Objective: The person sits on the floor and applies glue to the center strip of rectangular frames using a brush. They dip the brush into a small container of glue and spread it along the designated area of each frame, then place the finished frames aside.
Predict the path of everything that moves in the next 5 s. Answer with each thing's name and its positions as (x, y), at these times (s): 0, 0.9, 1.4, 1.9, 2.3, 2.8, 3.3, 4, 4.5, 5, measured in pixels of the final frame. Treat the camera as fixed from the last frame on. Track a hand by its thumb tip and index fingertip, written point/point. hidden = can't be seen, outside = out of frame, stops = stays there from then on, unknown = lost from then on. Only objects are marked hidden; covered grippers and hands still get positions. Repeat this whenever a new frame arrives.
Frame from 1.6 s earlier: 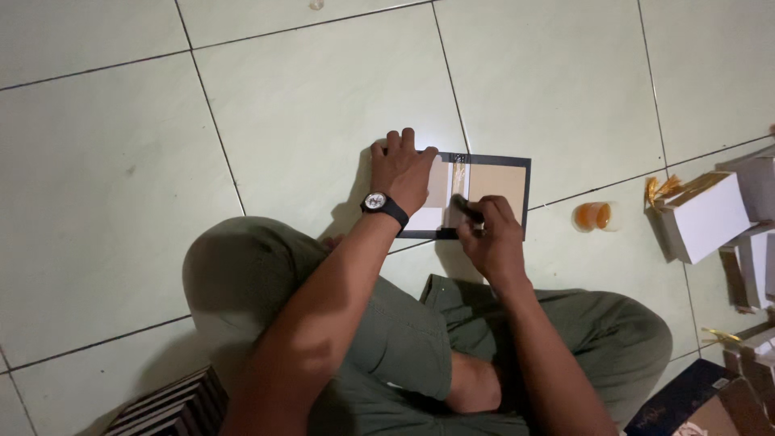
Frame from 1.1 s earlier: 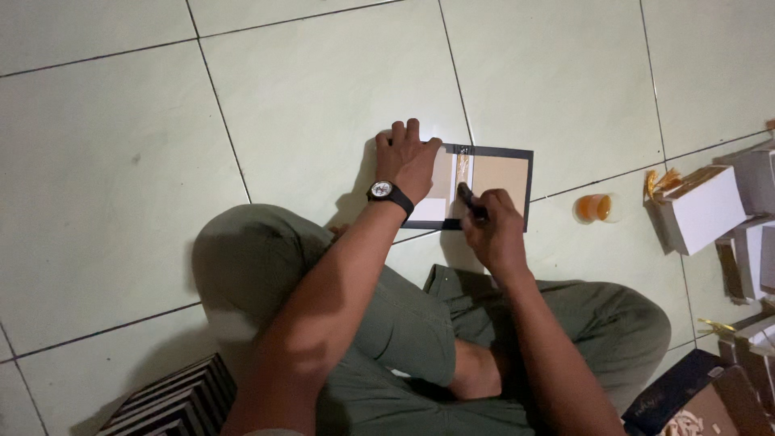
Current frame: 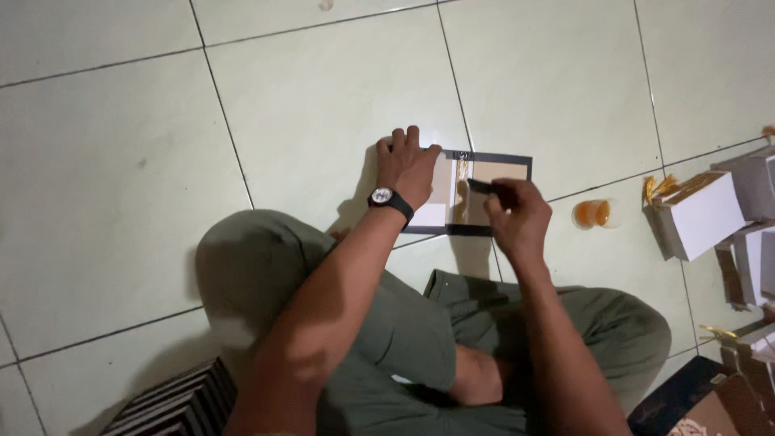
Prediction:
black glue brush: (487, 188) (479, 162) (481, 157) (484, 167) (481, 194) (477, 199) (474, 219) (476, 221) (470, 237) (471, 242)
right hand: (493, 198)/(497, 185) (491, 168)/(492, 152) (492, 165)/(490, 148) (492, 175)/(486, 161) (488, 204)/(483, 187) (485, 207)/(481, 192) (479, 233)/(477, 217) (479, 236)/(479, 225) (472, 250)/(470, 239) (475, 259)/(471, 249)

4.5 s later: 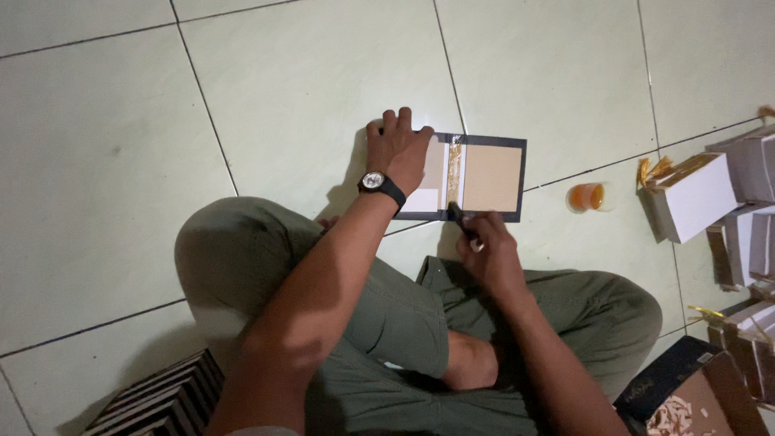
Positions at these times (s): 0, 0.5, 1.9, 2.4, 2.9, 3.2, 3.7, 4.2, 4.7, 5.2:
black glue brush: (463, 222) (463, 226) (626, 204) (688, 213) (710, 215) (635, 208) (646, 214) (597, 213) (472, 216) (473, 222)
right hand: (465, 235)/(463, 224) (468, 244)/(463, 234) (628, 203)/(639, 198) (699, 223)/(713, 215) (721, 231)/(730, 220) (653, 211)/(650, 216) (664, 215)/(648, 223) (620, 216)/(613, 234) (485, 222)/(490, 211) (479, 230)/(477, 217)

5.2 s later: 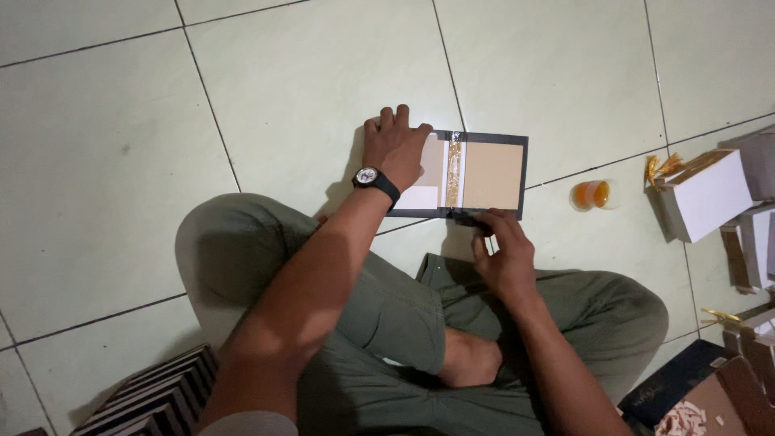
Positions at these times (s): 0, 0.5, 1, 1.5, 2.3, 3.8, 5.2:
black glue brush: (472, 220) (467, 219) (466, 217) (463, 219) (466, 221) (469, 149) (461, 197)
left hand: (417, 168)/(425, 131) (417, 169)/(425, 132) (417, 168)/(426, 131) (417, 169)/(425, 132) (418, 168)/(426, 132) (413, 149)/(422, 139) (412, 148)/(422, 140)
right hand: (479, 228)/(476, 215) (476, 231)/(472, 215) (476, 224)/(474, 211) (472, 230)/(468, 216) (472, 230)/(467, 217) (476, 159)/(471, 146) (462, 207)/(458, 195)

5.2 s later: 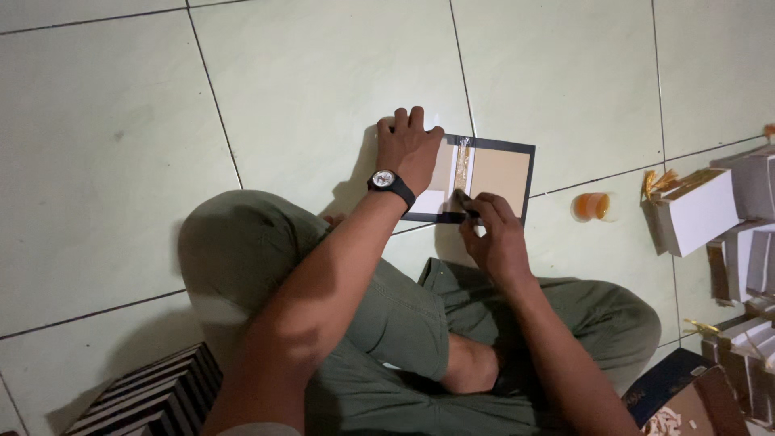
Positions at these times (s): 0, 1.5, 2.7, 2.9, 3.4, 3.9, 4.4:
black glue brush: (469, 203) (469, 202) (485, 230) (493, 225) stops
black-edged cardboard book cover: (460, 179) (459, 180) (458, 180) (459, 180) (345, 103) (193, 23) (259, 38)
left hand: (421, 151)/(431, 143) (419, 152)/(431, 140) (418, 165)/(423, 130) (415, 174)/(414, 127) (280, 31)/(276, 11) (86, 18)/(64, 5) (165, 48)/(146, 30)
right hand: (469, 214)/(466, 201) (473, 219)/(470, 208) (491, 239)/(495, 225) (501, 238)/(505, 224) (505, 235)/(501, 219) (500, 238)/(497, 220) (500, 240)/(496, 221)

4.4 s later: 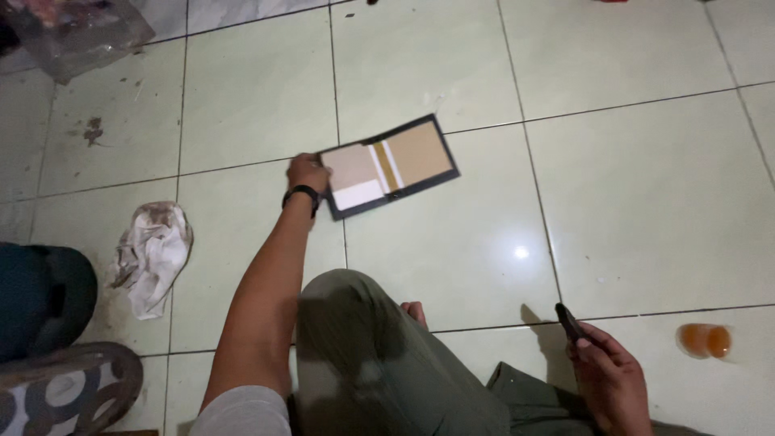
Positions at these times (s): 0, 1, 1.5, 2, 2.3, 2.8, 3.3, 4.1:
black glue brush: (570, 326) outside (665, 426) (612, 339) (625, 319) (614, 315) (662, 323) outside
black-edged cardboard book cover: (385, 166) (453, 219) (349, 215) stops
black-edged cardboard book cover: hidden hidden hidden outside outside outside outside (554, 271)
left hand: (328, 171)/(321, 160) (395, 218)/(391, 216) (503, 199)/(500, 200) outside outside outside outside (509, 227)/(506, 202)
right hand: (580, 346)/(578, 327) outside outside/(663, 427) (622, 364)/(623, 343) (628, 340)/(626, 320) (614, 333)/(619, 317) (665, 348)/(665, 328) outside

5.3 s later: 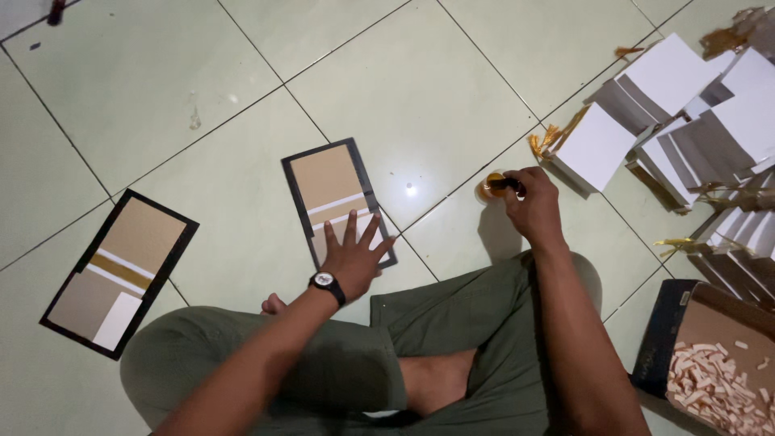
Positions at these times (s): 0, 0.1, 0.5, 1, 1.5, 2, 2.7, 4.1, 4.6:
black glue brush: (506, 184) (509, 182) (525, 180) (570, 176) (578, 176) (455, 189) (339, 196) (343, 198) (342, 191)
left hand: (376, 272)/(390, 240) (361, 276)/(380, 251) (353, 276)/(304, 223) (338, 278)/(298, 217) (335, 271)/(293, 214) (333, 276)/(306, 210) (314, 250)/(315, 211) (319, 246)/(316, 210) (320, 246)/(316, 210)
right hand: (512, 190)/(506, 175) (514, 188)/(510, 174) (532, 181)/(532, 168) (579, 187)/(581, 169) (575, 187)/(590, 175) (463, 199)/(470, 181) (346, 199)/(338, 190) (344, 202)/(340, 193) (345, 196)/(338, 187)

